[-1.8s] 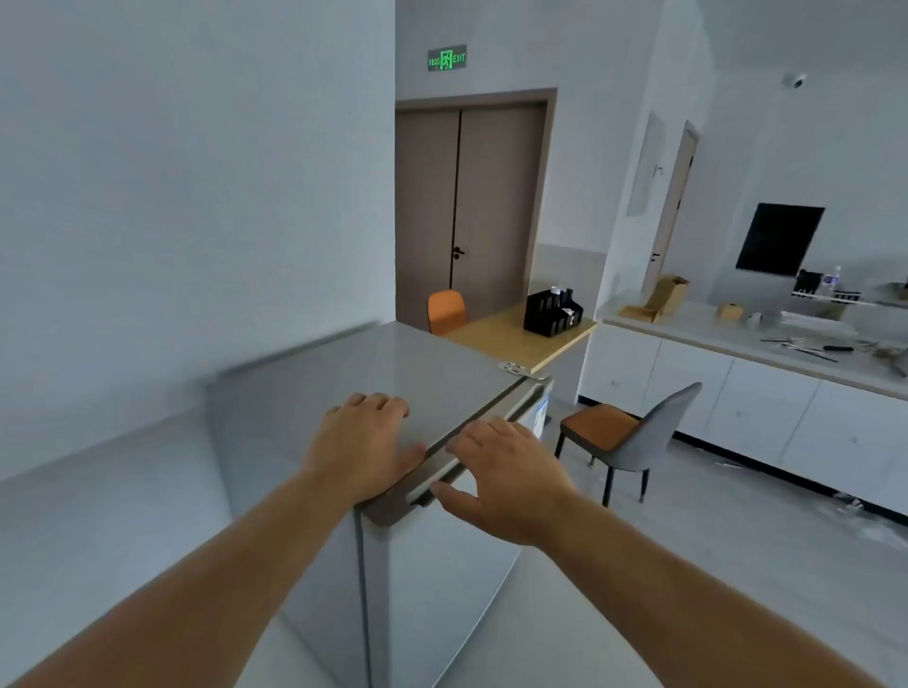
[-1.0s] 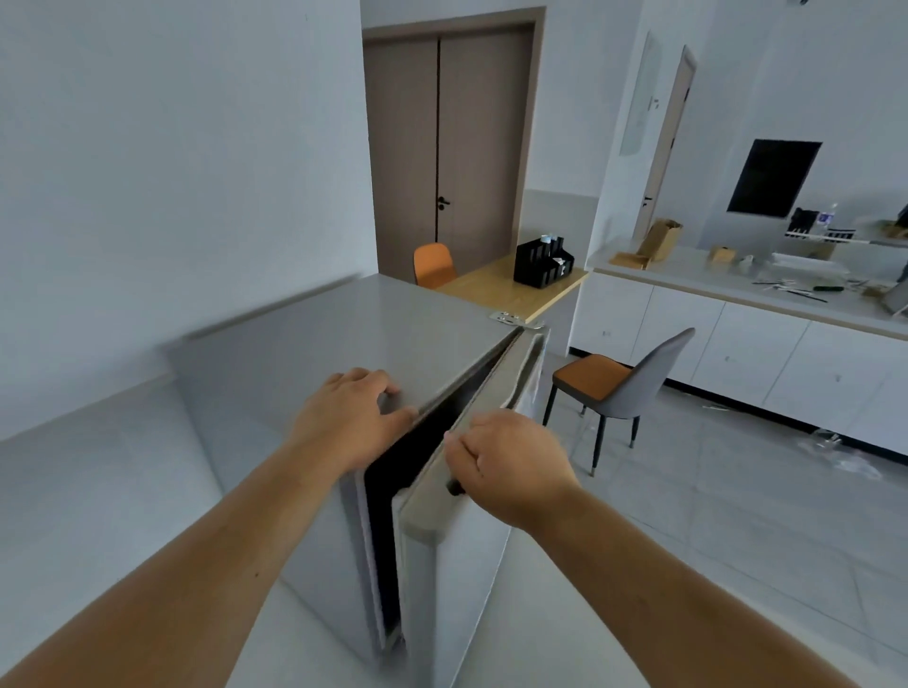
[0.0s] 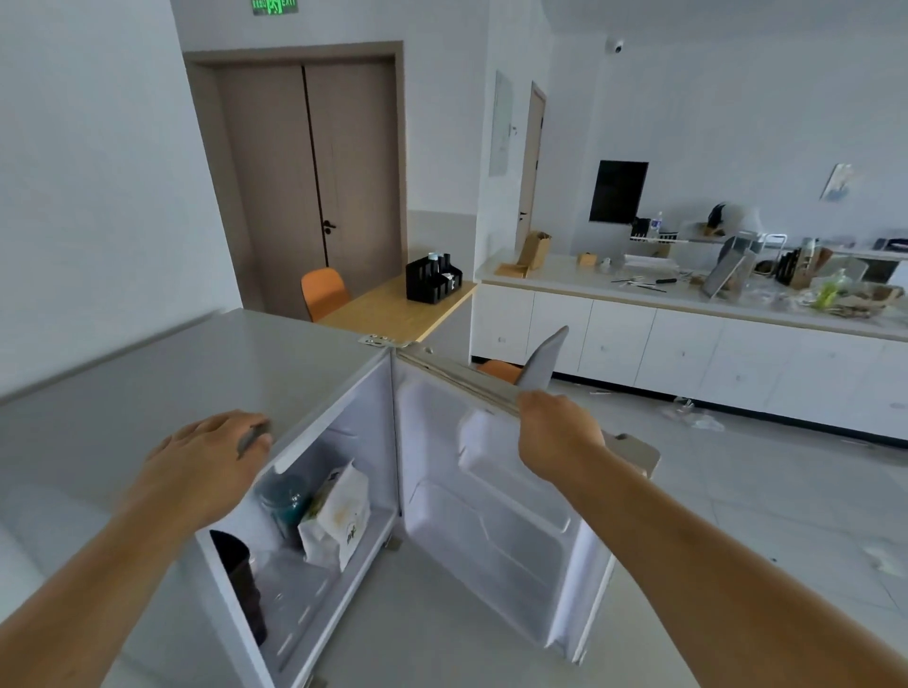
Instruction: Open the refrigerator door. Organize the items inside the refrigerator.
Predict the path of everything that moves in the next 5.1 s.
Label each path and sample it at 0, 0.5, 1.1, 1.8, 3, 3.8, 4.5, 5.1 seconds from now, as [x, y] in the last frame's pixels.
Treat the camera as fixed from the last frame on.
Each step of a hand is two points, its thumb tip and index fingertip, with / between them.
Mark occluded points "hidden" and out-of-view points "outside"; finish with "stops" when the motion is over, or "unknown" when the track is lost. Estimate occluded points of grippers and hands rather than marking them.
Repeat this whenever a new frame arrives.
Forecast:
gray mini refrigerator door: [504, 504] [519, 471] [380, 470] stops
white paper bag with yellow label: [336, 518] [336, 518] [336, 518] [341, 482] [332, 478] stops
clear plastic cup: hidden hidden [269, 573] [269, 573] [269, 573] [266, 557] [321, 536] [314, 526]
dark brown lidded container: [231, 560] [231, 560] [231, 560] [231, 560] [231, 560] [231, 560] [231, 560] [239, 523]
left hand: [263, 433]/[261, 422] [263, 433]/[260, 424] [341, 549]/[326, 537] [361, 509]/[356, 514] [323, 560]/[324, 562] [275, 590]/[282, 591] [305, 560]/[314, 559] [254, 537]/[275, 531]
right hand: [548, 428]/[528, 414] [556, 423]/[552, 377] [354, 512]/[366, 520] [356, 473]/[350, 466] [324, 573]/[340, 531] [268, 577]/[287, 540] [315, 543]/[314, 511] [248, 510]/[265, 521]

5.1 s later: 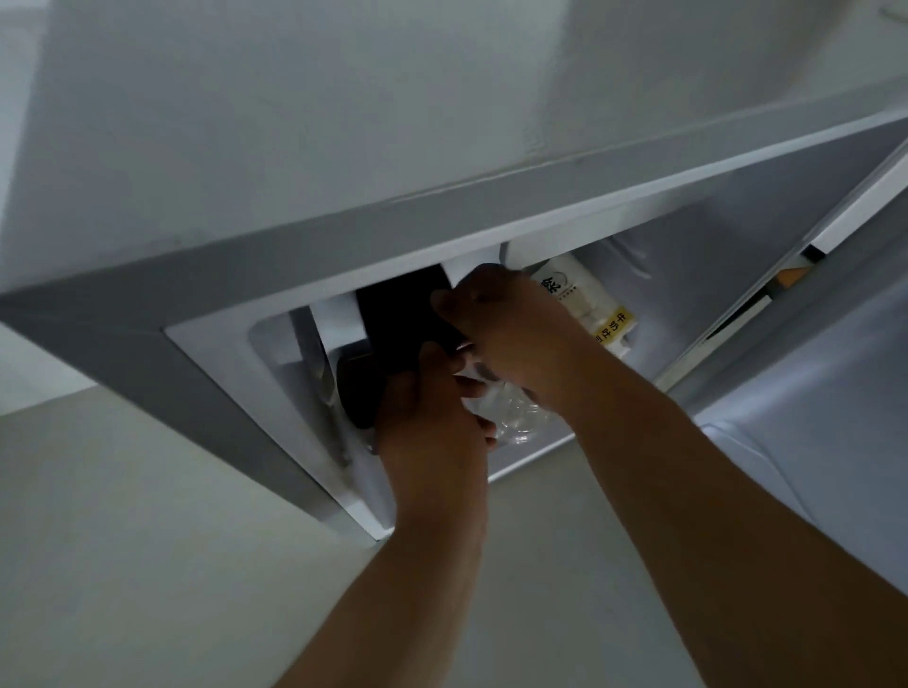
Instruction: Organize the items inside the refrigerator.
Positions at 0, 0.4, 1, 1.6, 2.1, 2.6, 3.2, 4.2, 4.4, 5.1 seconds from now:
clear plastic cup: [514, 413] [514, 413] [514, 413] [514, 413] [514, 413] [514, 413] [536, 402] outside outside [187, 594]
dark brown lidded container: [410, 316] [447, 361] [437, 364] [460, 355] stops
dark brown lidded container: [360, 386] [360, 386] [360, 386] [360, 386] [373, 381] [403, 379] [407, 386] stops
left hand: [426, 348]/[460, 358] [463, 388]/[492, 398] [461, 453]/[420, 408] [442, 458]/[417, 435] unknown
right hand: [438, 298]/[454, 329] [481, 345]/[490, 367] [449, 426]/[425, 385] [410, 420]/[386, 372] [391, 429]/[362, 387] [440, 407]/[424, 379] [541, 371]/[541, 405] outside outside [281, 536]/[304, 577]

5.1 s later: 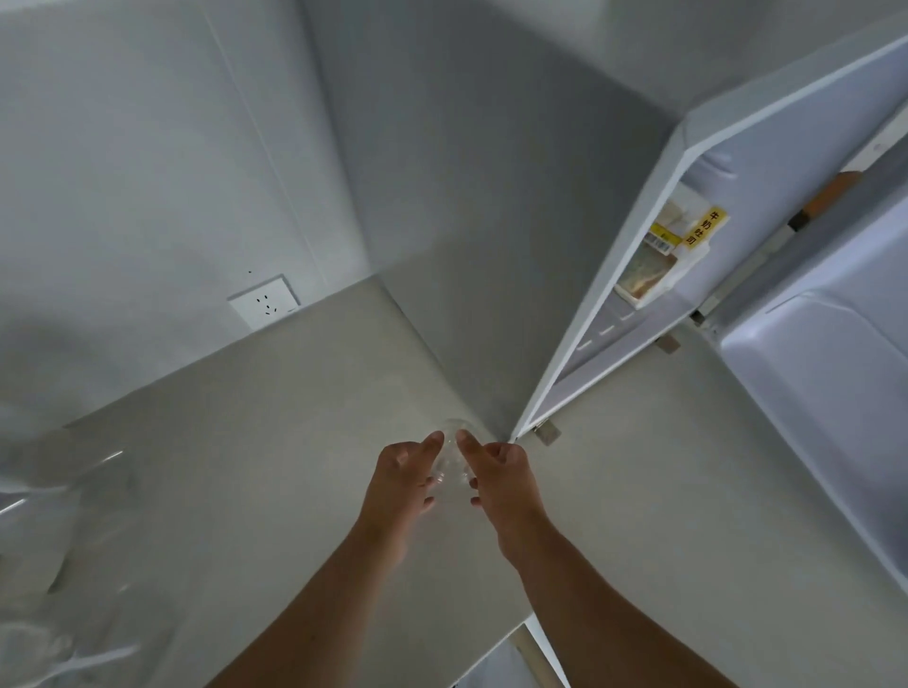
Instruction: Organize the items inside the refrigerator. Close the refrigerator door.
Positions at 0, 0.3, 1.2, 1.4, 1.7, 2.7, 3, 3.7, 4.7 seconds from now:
gray mini refrigerator door: [837, 355] [837, 355] [837, 355] [837, 355] [837, 355] [853, 369] [795, 369] [676, 344] [614, 335]
clear plastic cup: [453, 454] [453, 450] [539, 511] hidden hidden hidden hidden hidden hidden
left hand: [442, 433]/[436, 462] [441, 434]/[442, 453] [849, 456]/[772, 383] outside outside outside outside outside outside
right hand: [460, 432]/[476, 467] [459, 434]/[479, 462] [859, 443]/[840, 394] outside outside outside outside outside outside

